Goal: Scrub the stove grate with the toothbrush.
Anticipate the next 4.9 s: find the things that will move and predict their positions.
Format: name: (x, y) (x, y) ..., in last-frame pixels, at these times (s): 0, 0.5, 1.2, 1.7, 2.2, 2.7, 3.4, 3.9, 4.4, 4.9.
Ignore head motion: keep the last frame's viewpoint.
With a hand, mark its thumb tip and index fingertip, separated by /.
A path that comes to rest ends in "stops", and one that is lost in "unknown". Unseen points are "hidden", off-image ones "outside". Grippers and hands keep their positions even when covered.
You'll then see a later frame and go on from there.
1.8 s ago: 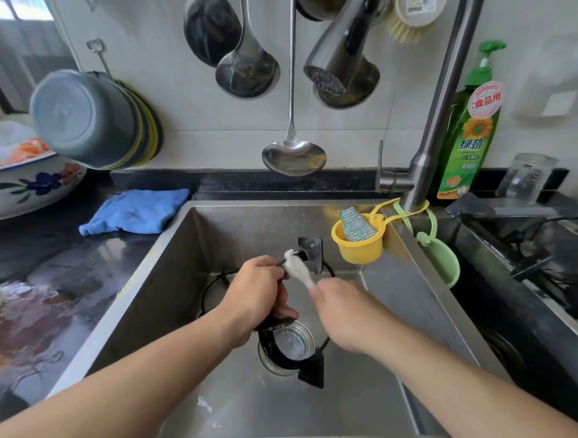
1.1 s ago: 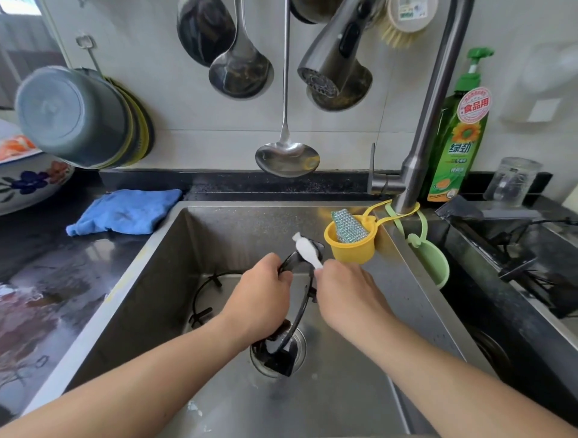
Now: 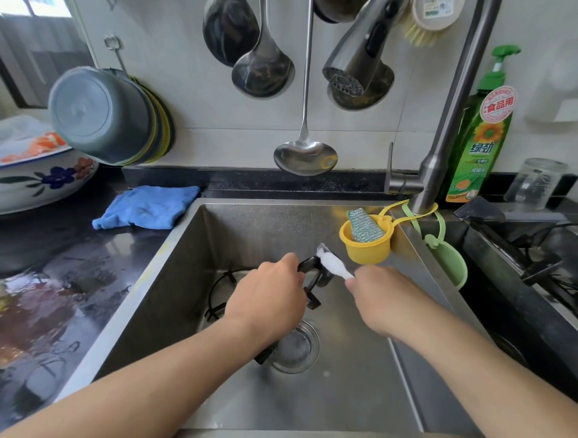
black round stove grate: (294, 303) (297, 311) (299, 314) (293, 323) (300, 322) (297, 320) (295, 315) (320, 283) (313, 266) (310, 277)
white toothbrush-style brush: (341, 270) (326, 265) (358, 250) (320, 257) (324, 284) (321, 300) (324, 268) (306, 265) (303, 259) (306, 263)
left hand: (297, 268)/(290, 279) (287, 264)/(287, 277) (298, 268)/(304, 282) (310, 306)/(319, 306) (298, 305)/(298, 309) (306, 300)/(296, 308) (296, 299)/(293, 307) (296, 274)/(291, 280) (287, 257)/(281, 273) (287, 258)/(276, 274)
right hand: (352, 279)/(362, 293) (340, 272)/(345, 285) (348, 243)/(344, 267) (320, 268)/(333, 298) (332, 288)/(340, 309) (328, 292)/(355, 309) (334, 266)/(339, 295) (318, 264)/(325, 302) (316, 259)/(324, 301) (318, 262)/(328, 305)

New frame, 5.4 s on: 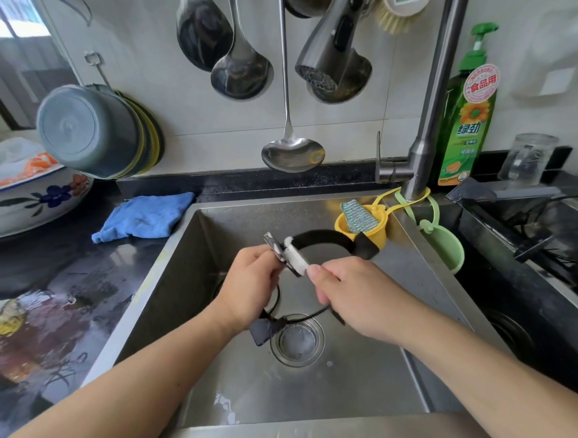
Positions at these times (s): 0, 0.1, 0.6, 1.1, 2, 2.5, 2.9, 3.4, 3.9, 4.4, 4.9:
black round stove grate: (307, 278) (306, 269) (298, 264) (298, 265) (308, 282) (333, 292) (318, 287) (317, 287) (315, 307) (315, 294) (313, 288)
white toothbrush-style brush: (301, 263) (296, 259) (296, 261) (300, 259) (389, 209) (379, 219) (351, 212) (337, 233) (300, 276) (311, 255) (337, 236)
left hand: (284, 261)/(273, 277) (280, 259)/(269, 276) (271, 256)/(257, 270) (265, 255)/(251, 261) (270, 270)/(263, 275) (301, 319)/(315, 295) (312, 299)/(315, 279) (312, 270)/(322, 264) (316, 292)/(316, 294) (307, 270)/(315, 270) (308, 267)/(319, 262)
right hand: (312, 260)/(326, 298) (307, 257)/(322, 296) (306, 258)/(327, 293) (308, 259)/(328, 289) (369, 211)/(380, 238) (365, 233)/(381, 256) (364, 218)/(359, 242) (340, 237)/(349, 255) (310, 282)/(326, 296) (321, 255)/(337, 277) (344, 238)/(356, 263)

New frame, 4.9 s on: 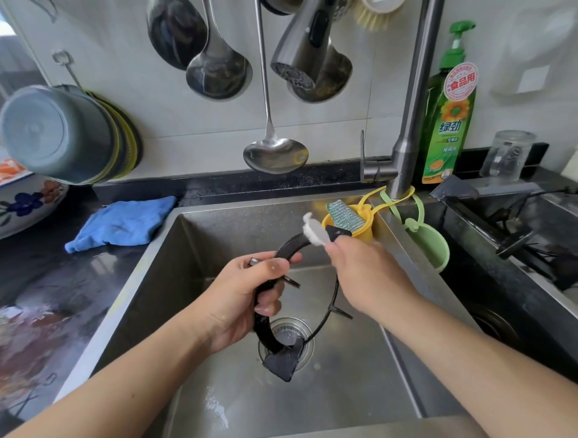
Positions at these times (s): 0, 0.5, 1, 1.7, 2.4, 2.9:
black round stove grate: (298, 293) (293, 289) (291, 289) (298, 283) (299, 275) (291, 279)
white toothbrush-style brush: (322, 238) (293, 258) (280, 265) (332, 233) (344, 227) (328, 231)
left hand: (291, 271)/(304, 265) (286, 273)/(297, 268) (290, 278)/(289, 279) (292, 278)/(305, 261) (312, 279)/(311, 256) (303, 278)/(308, 256)
right hand: (329, 239)/(342, 265) (303, 261)/(320, 288) (288, 267)/(311, 290) (342, 234)/(342, 262) (353, 229)/(359, 248) (335, 236)/(329, 263)

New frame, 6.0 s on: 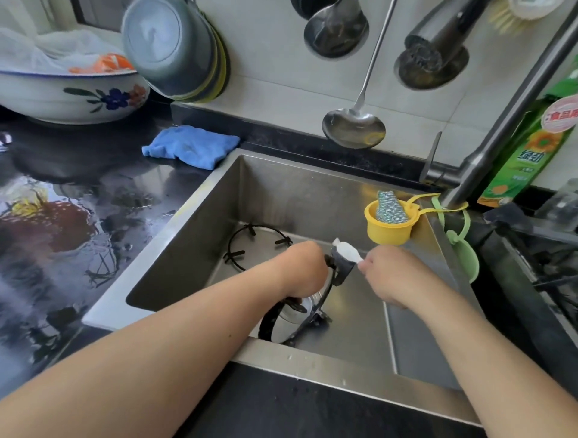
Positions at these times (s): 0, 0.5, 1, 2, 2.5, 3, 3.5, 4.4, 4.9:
black round stove grate: (298, 298) (297, 300) (290, 299) (293, 300) (296, 297) (297, 287) (303, 273) (321, 257) (318, 264)
white toothbrush-style brush: (354, 256) (351, 250) (335, 275) (336, 265) (331, 270) (341, 252) (344, 254) (371, 224) (383, 212)
left hand: (316, 256)/(315, 267) (310, 257)/(312, 268) (308, 272)/(302, 270) (306, 253)/(303, 264) (311, 266)/(306, 276) (298, 238)/(306, 245) (303, 234)/(312, 245) (343, 223)/(305, 246) (339, 221)/(309, 246)
right hand: (363, 260)/(372, 274) (361, 254)/(367, 269) (344, 281)/(352, 284) (349, 274)/(353, 276) (357, 294)/(344, 275) (351, 263)/(353, 277) (351, 256)/(362, 278) (381, 225)/(391, 256) (395, 213)/(405, 249)

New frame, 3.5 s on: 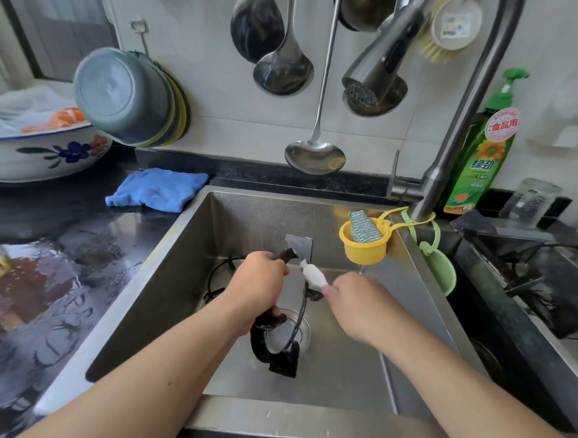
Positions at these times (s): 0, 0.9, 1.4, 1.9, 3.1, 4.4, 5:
black round stove grate: (281, 307) (294, 291) (292, 298) (286, 286) (314, 289) (321, 263) (321, 272)
white toothbrush-style brush: (320, 282) (340, 250) (350, 237) (316, 247) (366, 233) (299, 246) (297, 249)
left hand: (276, 266)/(286, 276) (312, 253)/(277, 282) (308, 251)/(281, 281) (289, 242)/(294, 268) (292, 251)/(286, 279) (281, 267)/(282, 281) (289, 270)/(284, 282)
right hand: (326, 283)/(340, 304) (349, 251)/(364, 279) (361, 237)/(376, 271) (320, 252)/(332, 266) (355, 240)/(355, 268) (306, 248)/(326, 285) (306, 250)/(329, 284)

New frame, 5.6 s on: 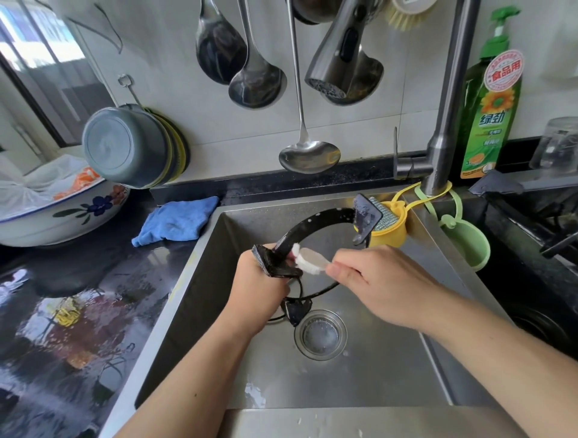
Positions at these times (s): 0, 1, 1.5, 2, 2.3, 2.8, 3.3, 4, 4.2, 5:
black round stove grate: (316, 257) (311, 256) (310, 254) (323, 255) (324, 257) (325, 256) (314, 250) (305, 249) (318, 254) (319, 260)
white toothbrush-style brush: (319, 263) (309, 266) (310, 268) (301, 260) (299, 253) (302, 258) (318, 257) (300, 270) (279, 271) (305, 274)
left hand: (291, 269)/(309, 267) (288, 267)/(304, 268) (283, 267)/(300, 264) (294, 276)/(303, 277) (290, 270)/(288, 281) (293, 272)/(301, 278) (289, 254)/(310, 264) (286, 263)/(298, 253) (291, 275)/(292, 253) (290, 270)/(301, 262)
right hand: (327, 264)/(355, 281) (312, 263)/(350, 286) (316, 268)/(346, 287) (306, 262)/(342, 282) (305, 265)/(333, 278) (309, 263)/(336, 282) (330, 262)/(350, 286) (309, 270)/(334, 294) (290, 275)/(321, 297) (313, 277)/(336, 293)

